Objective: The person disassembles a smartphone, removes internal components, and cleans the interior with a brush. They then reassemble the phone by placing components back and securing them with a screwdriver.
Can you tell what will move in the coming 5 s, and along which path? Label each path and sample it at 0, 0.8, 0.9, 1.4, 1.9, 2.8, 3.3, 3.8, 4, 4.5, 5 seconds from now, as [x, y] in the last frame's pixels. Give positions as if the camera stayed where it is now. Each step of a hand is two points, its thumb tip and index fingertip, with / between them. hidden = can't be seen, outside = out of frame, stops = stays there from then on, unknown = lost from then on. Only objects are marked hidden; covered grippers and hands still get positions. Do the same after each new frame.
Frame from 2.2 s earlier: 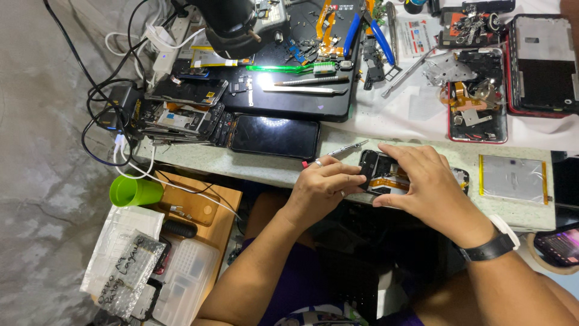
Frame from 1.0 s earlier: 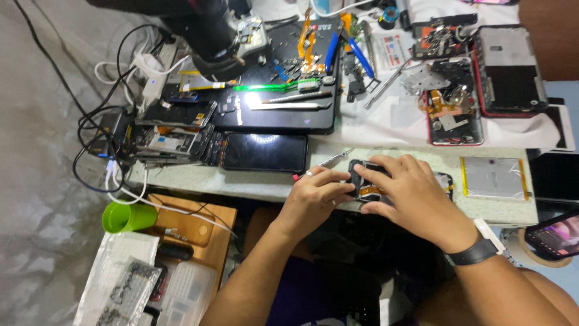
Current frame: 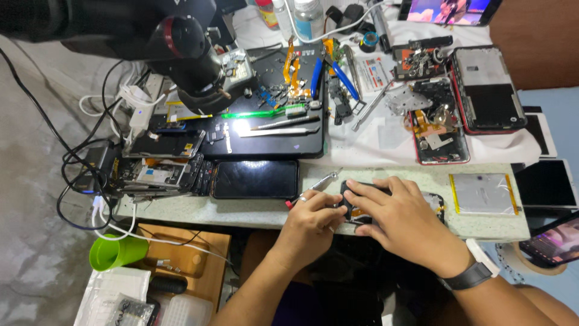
opened smartphone with orange flex cable: [393, 204] [389, 205] [388, 204] [390, 206] [385, 214] [387, 237] [368, 233] [381, 228] [381, 232] [390, 244] [382, 239]
left hand: [342, 217]/[348, 208] [345, 223]/[348, 216] [342, 226]/[348, 207] [327, 209]/[330, 195] [348, 204]/[350, 195] [358, 216]/[358, 205] [357, 222]/[355, 217] [370, 225]/[371, 214] [366, 215]/[366, 207] [385, 223]/[386, 202] [375, 214]/[374, 202]
right hand: [358, 234]/[345, 195] [358, 233]/[350, 205] [359, 231]/[350, 200] [362, 219]/[360, 193] [361, 213]/[365, 181] [365, 205]/[364, 188] [377, 217]/[373, 200] [389, 224]/[387, 213] [385, 222]/[383, 209] [405, 194]/[398, 188] [389, 204]/[385, 195]

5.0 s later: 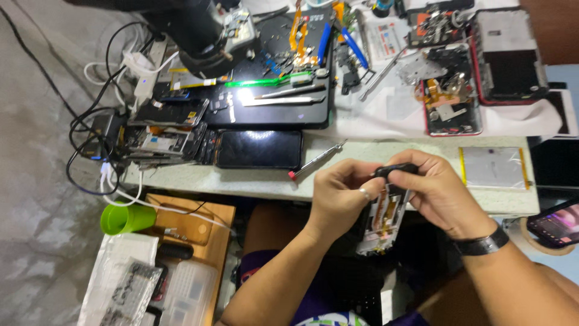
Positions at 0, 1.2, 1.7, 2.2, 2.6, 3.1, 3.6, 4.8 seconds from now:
opened smartphone with orange flex cable: [385, 209] [398, 217] [398, 174] [403, 172] [400, 174] [391, 170] stops
silver precision screwdriver with red cap: [317, 160] [317, 160] [317, 160] [317, 160] [317, 160] [327, 161] [336, 160] [338, 139]
left hand: [380, 184]/[379, 172] [351, 191]/[355, 172] [353, 183]/[350, 165] [357, 184]/[352, 175] [332, 180]/[338, 169] [321, 169]/[322, 166] [336, 166]/[331, 153] [326, 137]/[318, 122]
right hand: [395, 175]/[391, 166] [377, 184]/[378, 153] [366, 193]/[359, 171] [370, 191]/[361, 173] [360, 185]/[361, 176] [356, 173]/[360, 165] [379, 155]/[377, 148] [376, 151]/[376, 145]

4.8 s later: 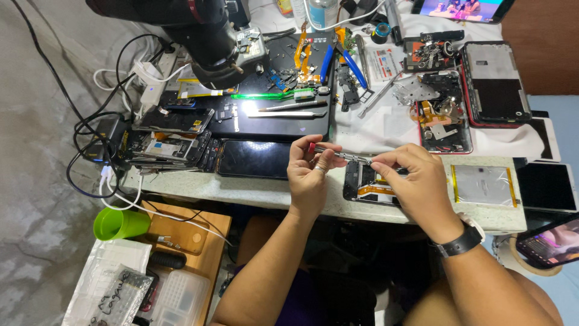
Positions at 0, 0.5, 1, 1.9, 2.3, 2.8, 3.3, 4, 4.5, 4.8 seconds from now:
silver precision screwdriver with red cap: [340, 154] [339, 155] [339, 154] [341, 164] [347, 168] [346, 166] [351, 174] [351, 173] [347, 172] [342, 168]
left hand: [329, 152]/[321, 138] [328, 152]/[320, 139] [327, 152]/[319, 140] [328, 172]/[313, 162] [336, 175]/[323, 166] [339, 174]/[326, 165] [341, 180]/[327, 174] [341, 180]/[326, 174] [338, 178]/[324, 171] [333, 177]/[319, 169]
right hand: [376, 166]/[376, 160] [375, 167]/[378, 164] [378, 167]/[377, 162] [403, 149]/[393, 154] [401, 153]/[391, 155] [398, 157]/[389, 156] [404, 158]/[399, 157] [404, 160]/[401, 158] [402, 161]/[395, 156] [400, 159]/[389, 153]

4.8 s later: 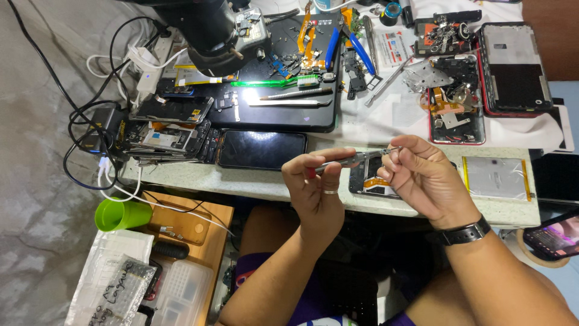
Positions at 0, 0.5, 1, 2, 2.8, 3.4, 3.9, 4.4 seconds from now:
opened smartphone with orange flex cable: [394, 177] [409, 177] [409, 176] [409, 176] [409, 177] [409, 177] [408, 186] [410, 178]
silver precision screwdriver with red cap: [346, 160] [338, 140] [348, 138] [353, 139] [352, 142] [350, 144] [328, 148] [332, 157]
left hand: [338, 169]/[323, 161] [343, 135]/[329, 119] [357, 137]/[352, 114] [359, 140]/[357, 119] [356, 142]/[358, 123] [354, 143]/[352, 126] [321, 145]/[307, 129] [329, 158]/[317, 142]
right hand: [408, 150]/[397, 144] [370, 175]/[374, 154] [370, 173]/[370, 161] [369, 174]/[369, 161] [369, 174]/[369, 160] [367, 177]/[369, 157] [360, 195]/[372, 152] [359, 189]/[380, 145]

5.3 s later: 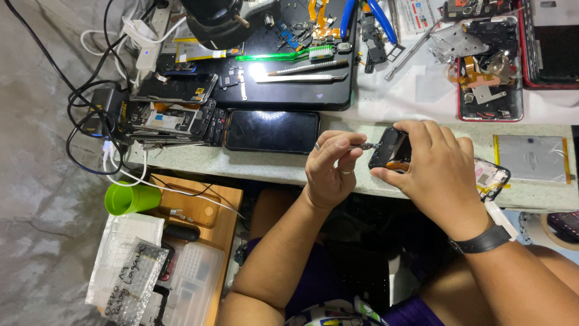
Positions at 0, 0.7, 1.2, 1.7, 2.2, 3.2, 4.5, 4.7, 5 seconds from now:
silver precision screwdriver with red cap: [356, 146] [363, 148] [374, 131] [379, 125] [389, 137] [385, 134] [382, 132] [334, 107] [344, 105]
left hand: [360, 149]/[346, 139] [367, 150]/[356, 138] [387, 130]/[384, 102] [379, 119]/[386, 95] [392, 132]/[395, 113] [393, 127]/[392, 110] [381, 130]/[387, 112] [343, 112]/[310, 88] [339, 102]/[308, 81]
right hand: [373, 174]/[400, 128] [375, 174]/[400, 128] [374, 178]/[389, 133] [373, 172]/[384, 141] [372, 171]/[384, 139] [373, 174]/[382, 137] [371, 176]/[381, 140] [370, 169]/[383, 140] [399, 138]/[407, 121]

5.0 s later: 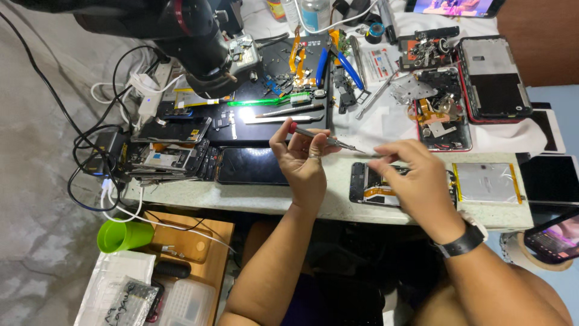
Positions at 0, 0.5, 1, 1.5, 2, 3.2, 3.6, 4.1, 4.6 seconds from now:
silver precision screwdriver with red cap: [325, 139] [335, 142] [338, 143] [333, 140] [320, 138] [339, 145] [332, 144] [336, 146] [340, 145]
left hand: [320, 136]/[293, 120] [336, 143]/[312, 120] [336, 143]/[313, 117] [330, 140]/[306, 117] [315, 139]/[286, 123] [339, 149]/[310, 130] [333, 148]/[302, 130] [339, 153]/[306, 136] [349, 153]/[313, 134]
right hand: [373, 165]/[378, 151] [371, 162]/[370, 154] [373, 163]/[372, 161] [372, 160]/[372, 158] [388, 150]/[381, 155] [380, 155]/[378, 159] [381, 154]/[377, 160] [382, 154]/[378, 158] [385, 151]/[380, 155]

